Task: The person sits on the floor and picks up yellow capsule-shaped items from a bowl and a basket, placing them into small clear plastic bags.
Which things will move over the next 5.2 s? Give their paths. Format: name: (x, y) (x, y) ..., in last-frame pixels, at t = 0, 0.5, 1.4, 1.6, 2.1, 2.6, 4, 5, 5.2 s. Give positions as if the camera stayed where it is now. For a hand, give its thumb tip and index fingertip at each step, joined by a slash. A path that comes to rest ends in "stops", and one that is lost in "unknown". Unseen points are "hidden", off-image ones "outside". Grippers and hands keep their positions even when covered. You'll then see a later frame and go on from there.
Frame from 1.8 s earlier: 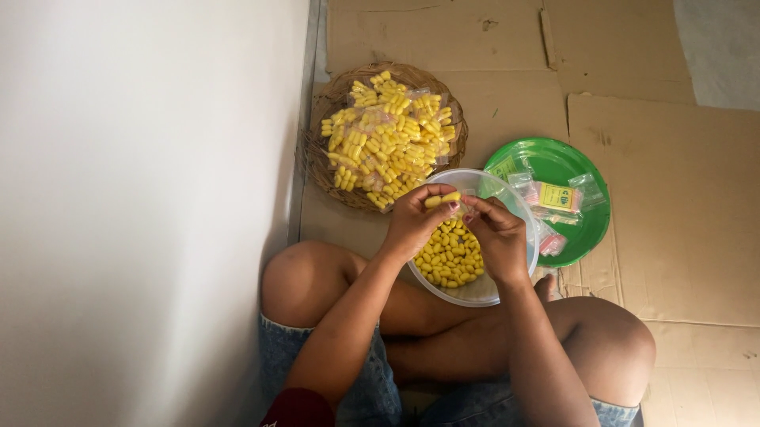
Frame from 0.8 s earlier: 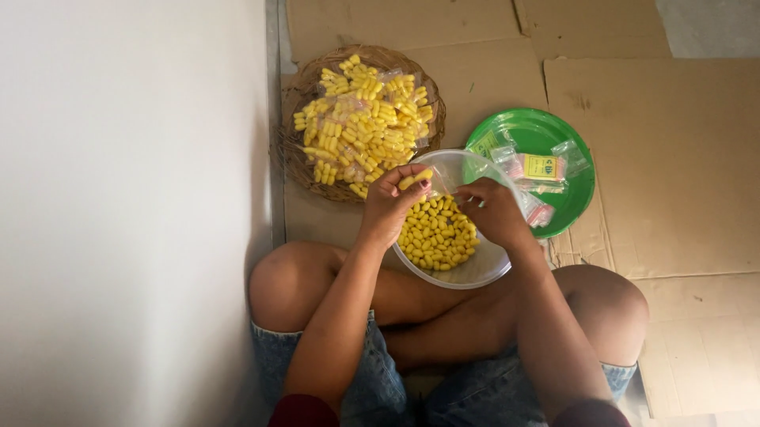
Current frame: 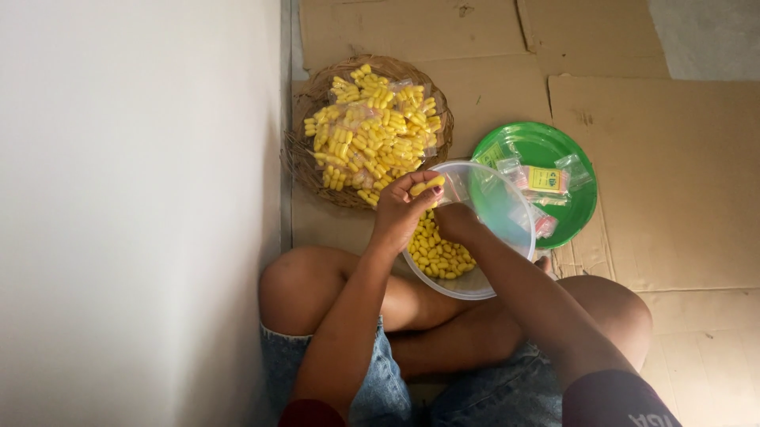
yellow capsule: hidden hidden (470, 196) (469, 195) (470, 192) (465, 194) (463, 190) (456, 191) (455, 193)
right hand: (441, 232)/(444, 224) (431, 236)/(426, 224) (473, 203)/(481, 192) (474, 199)/(480, 189) (472, 197)/(480, 186) (466, 198)/(476, 190) (463, 197)/(473, 177) (459, 197)/(474, 178) (456, 200)/(469, 192)

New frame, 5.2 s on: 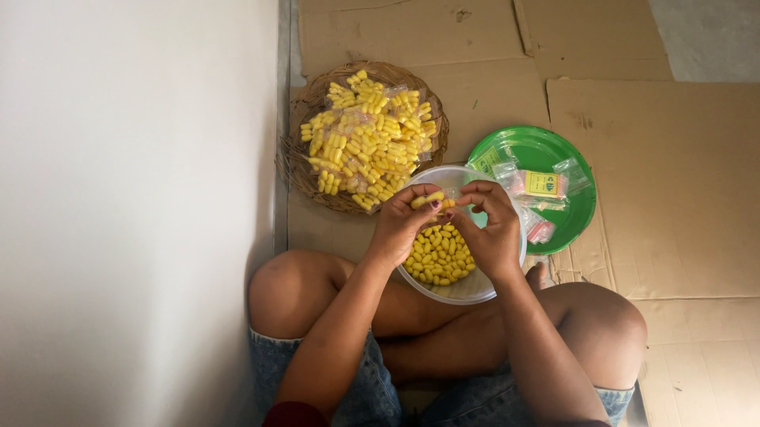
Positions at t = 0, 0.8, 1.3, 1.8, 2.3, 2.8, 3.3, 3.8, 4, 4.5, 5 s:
left hand: (439, 204)/(437, 191) (444, 212)/(438, 179) stops
right hand: (448, 210)/(460, 202) (451, 214)/(458, 204) (452, 212)/(451, 200) (454, 211)/(454, 202) (454, 214)/(455, 206) (465, 218)/(464, 211) (441, 250)/(435, 232) (451, 278)/(444, 251) (449, 274)/(440, 248) (453, 280)/(442, 263) (452, 268)/(443, 254)

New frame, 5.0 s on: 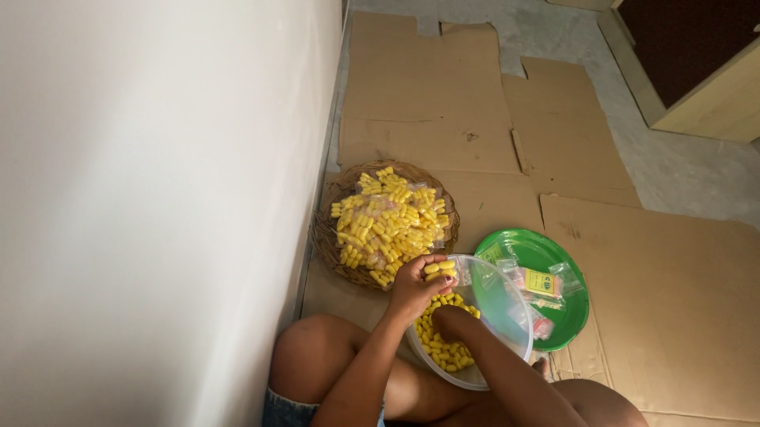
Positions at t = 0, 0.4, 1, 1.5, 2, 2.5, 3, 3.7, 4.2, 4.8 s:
yellow capsule: hidden hidden (476, 273) (472, 274) (466, 277) (463, 274) stops
right hand: (447, 341)/(439, 327) (455, 310)/(445, 301) (477, 280)/(484, 268) (476, 279)/(482, 271) (469, 281)/(476, 273) (460, 286)/(469, 271) (460, 288)/(469, 274) stops

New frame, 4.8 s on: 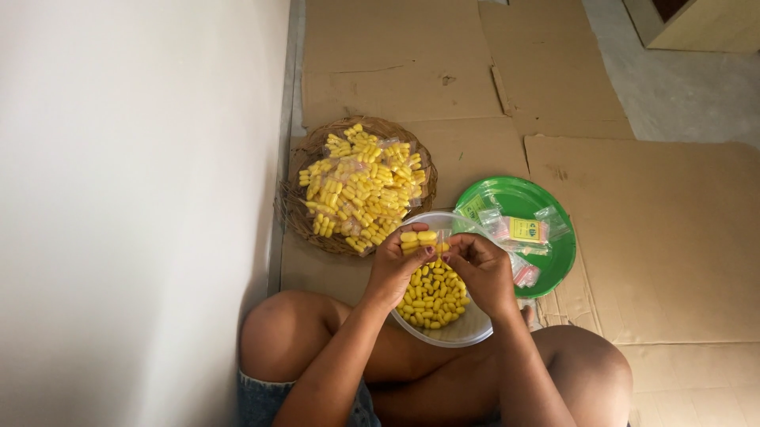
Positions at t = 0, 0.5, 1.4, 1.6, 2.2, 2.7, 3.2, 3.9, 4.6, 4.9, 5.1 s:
small clear plastic bag of yellow capsules: (424, 242) (422, 239) (427, 239) (427, 240) (427, 240) (426, 241) (425, 238) (426, 269) (424, 272) (423, 273) (439, 271)
left hand: (433, 249)/(425, 228) (427, 244)/(419, 225) (432, 248)/(423, 231) (429, 246)/(422, 234) (428, 243)/(420, 234) (429, 242)/(420, 232) (429, 238)/(420, 228) (414, 245)/(416, 232) (411, 246)/(415, 235) (413, 249)/(415, 234) (433, 257)/(425, 236)
right hand: (443, 257)/(447, 242) (450, 254)/(451, 245) (447, 252)/(455, 235) (445, 253)/(451, 242) (448, 249)/(452, 243) (447, 246)/(447, 245) (448, 246)/(454, 235) (455, 253)/(449, 251) (414, 258)/(420, 257) (424, 259)/(425, 260) (459, 259)/(452, 256)

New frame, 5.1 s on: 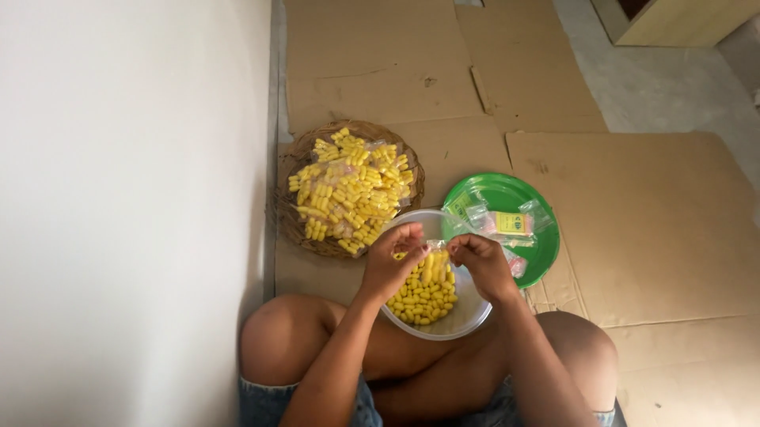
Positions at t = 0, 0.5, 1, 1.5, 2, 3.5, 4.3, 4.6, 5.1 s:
left hand: (428, 248)/(419, 229) (434, 247)/(437, 243) (441, 251)/(442, 251) (432, 251)/(435, 244) (434, 251)/(441, 245) (427, 251)/(430, 246) (428, 254)/(433, 252) (429, 256)/(431, 258) (431, 256)/(431, 259)

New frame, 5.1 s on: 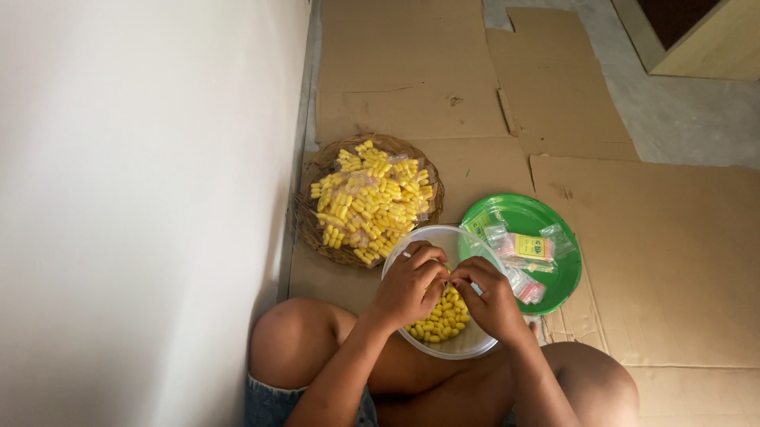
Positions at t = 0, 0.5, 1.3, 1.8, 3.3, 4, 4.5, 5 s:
small clear plastic bag of yellow capsules: (449, 280) (449, 271) (445, 276) (437, 270) (319, 166) (346, 164) stops
left hand: (442, 278)/(441, 281) (436, 269)/(434, 275) (439, 275)/(439, 279) (426, 268)/(427, 275) (317, 185)/(323, 170) (353, 235)/(319, 209) (358, 227)/(328, 206) (368, 223)/(336, 204)
right hand: (455, 278)/(451, 280) (459, 274)/(456, 276) (448, 275)/(448, 275) (453, 274)/(455, 275) (432, 278)/(432, 266) (556, 236)/(546, 247) (745, 332)/(743, 323) (646, 314)/(729, 292)

